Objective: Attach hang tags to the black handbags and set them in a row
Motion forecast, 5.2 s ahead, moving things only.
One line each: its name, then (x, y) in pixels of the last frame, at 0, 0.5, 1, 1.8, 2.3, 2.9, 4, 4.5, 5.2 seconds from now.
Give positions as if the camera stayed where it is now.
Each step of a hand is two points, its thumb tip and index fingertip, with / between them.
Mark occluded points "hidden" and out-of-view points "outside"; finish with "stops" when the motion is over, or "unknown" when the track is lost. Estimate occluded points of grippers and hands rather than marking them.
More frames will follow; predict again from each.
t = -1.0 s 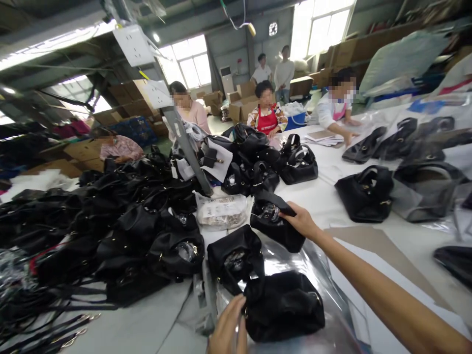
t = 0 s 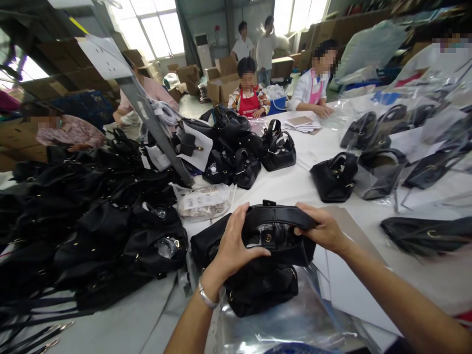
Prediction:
black handbag: (258, 238) (199, 224) outside (116, 333) stops
black handbag: (219, 258) (219, 258) (219, 258) (219, 258) (222, 251) (216, 217) (220, 290) (248, 333) (280, 313)
black handbag: (263, 288) (263, 288) (263, 288) (273, 298) (276, 301) (260, 256) (254, 222) stops
left hand: (270, 253)/(248, 204) (144, 191)/(149, 184) outside (169, 336)/(173, 310) (222, 241)/(222, 231) (205, 186)/(203, 184) (197, 264)/(202, 261) (257, 347)/(262, 340) outside
right hand: (294, 229)/(298, 234) (271, 224)/(265, 205) (283, 297)/(274, 265) (305, 298)/(294, 281) (309, 295)/(296, 279) (287, 237)/(272, 229) (251, 272)/(248, 262) (280, 336)/(278, 339) (307, 320)/(312, 326)

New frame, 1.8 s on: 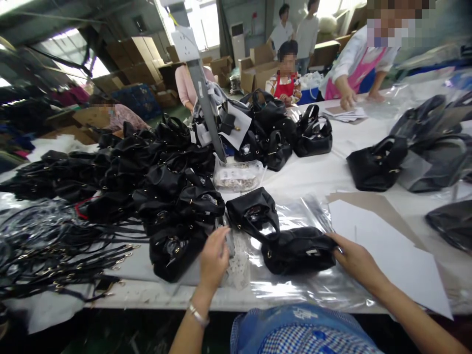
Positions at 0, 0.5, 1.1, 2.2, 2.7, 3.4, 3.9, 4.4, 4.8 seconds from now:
black handbag: (253, 211) (257, 205) (262, 168) (268, 209) (282, 254) (306, 257) (317, 256) (308, 251) (308, 251)
black handbag: (299, 251) (301, 254) (288, 218) (282, 197) stops
left hand: (221, 246)/(225, 230) (258, 198)/(258, 191) (257, 141)/(253, 142) (254, 187)/(256, 187) (295, 246)/(298, 248) (339, 305)/(334, 279) (307, 246)/(305, 236) (248, 253)/(248, 250) (244, 251)/(245, 252)
right hand: (332, 247)/(322, 236) (336, 246)/(324, 235) (319, 198)/(306, 190) (287, 213)/(283, 210) (309, 258)/(305, 264) (332, 261)/(336, 270) (335, 268)/(337, 272) (303, 301)/(299, 302) (272, 282)/(270, 282)

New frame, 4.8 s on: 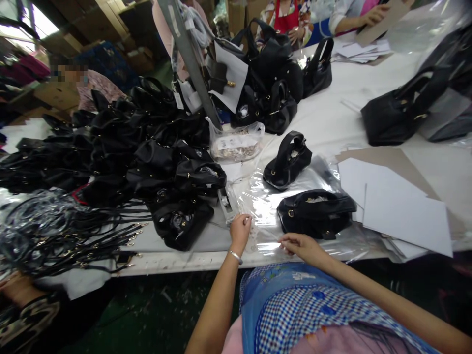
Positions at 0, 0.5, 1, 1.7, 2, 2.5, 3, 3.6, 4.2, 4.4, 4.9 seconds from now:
small hang tag with string: (249, 223) (246, 222) (260, 233) (314, 218) (308, 215) (297, 217) (300, 237) (298, 230) stops
left hand: (251, 219)/(251, 219) (246, 218)/(246, 216) (256, 214)/(253, 208) (291, 219)/(291, 212) (290, 218)/(290, 213) (288, 216)/(290, 216) (288, 219)/(289, 220) (294, 223)/(296, 222) (300, 225)/(295, 218) stops
right hand: (281, 243)/(278, 243) (252, 224)/(248, 214) (274, 227)/(271, 233) (318, 222)/(315, 220) (309, 218)/(308, 217) (301, 220)/(299, 218) (301, 237)/(301, 231) (304, 232)/(298, 229) (306, 227)/(305, 224) (306, 228)/(303, 224) (303, 227)/(301, 225)

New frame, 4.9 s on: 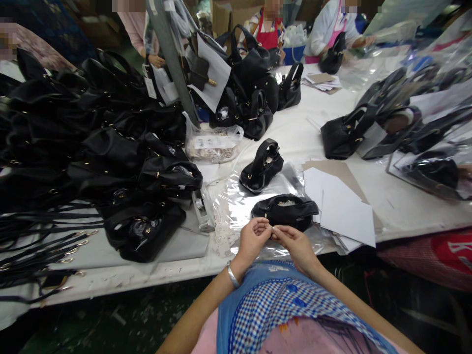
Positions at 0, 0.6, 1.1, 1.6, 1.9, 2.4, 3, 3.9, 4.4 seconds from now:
black handbag: (285, 212) (285, 212) (285, 212) (285, 212) (291, 214) (280, 215) (278, 214) (274, 215) (272, 218)
small hang tag with string: (271, 231) (265, 227) (272, 231) (304, 235) (316, 218) (296, 213) (293, 216) (288, 214) (285, 219)
left hand: (272, 229)/(269, 222) (265, 230)/(263, 214) (275, 229)/(266, 217) (294, 228)/(288, 231) (302, 221)/(299, 203) (292, 220)/(291, 206) (291, 218)/(285, 213) (289, 211)/(283, 206) unknown
right hand: (276, 230)/(274, 228) (279, 232)/(276, 230) (280, 244)/(278, 236) (313, 239)/(310, 236) (325, 221)/(320, 219) (308, 214)/(305, 209) (304, 215)/(298, 214) (307, 227)/(296, 218) (296, 224)/(293, 223)

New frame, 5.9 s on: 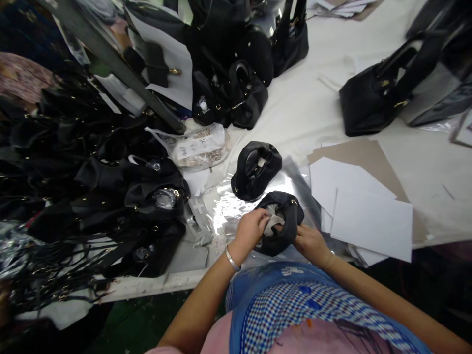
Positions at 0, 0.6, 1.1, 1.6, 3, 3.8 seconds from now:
small hang tag with string: (273, 221) (269, 216) (267, 229) (265, 230) (265, 229) (270, 234)
left hand: (270, 222)/(271, 219) (262, 212)/(259, 209) (268, 220)/(267, 218) (263, 220)/(259, 214) (263, 224)/(261, 220) (265, 225)/(261, 221)
right hand: (287, 235)/(281, 233) (279, 231)/(268, 220) (276, 227)/(268, 222) (273, 227)/(268, 215) (269, 218)/(270, 217) (289, 229)/(277, 222)

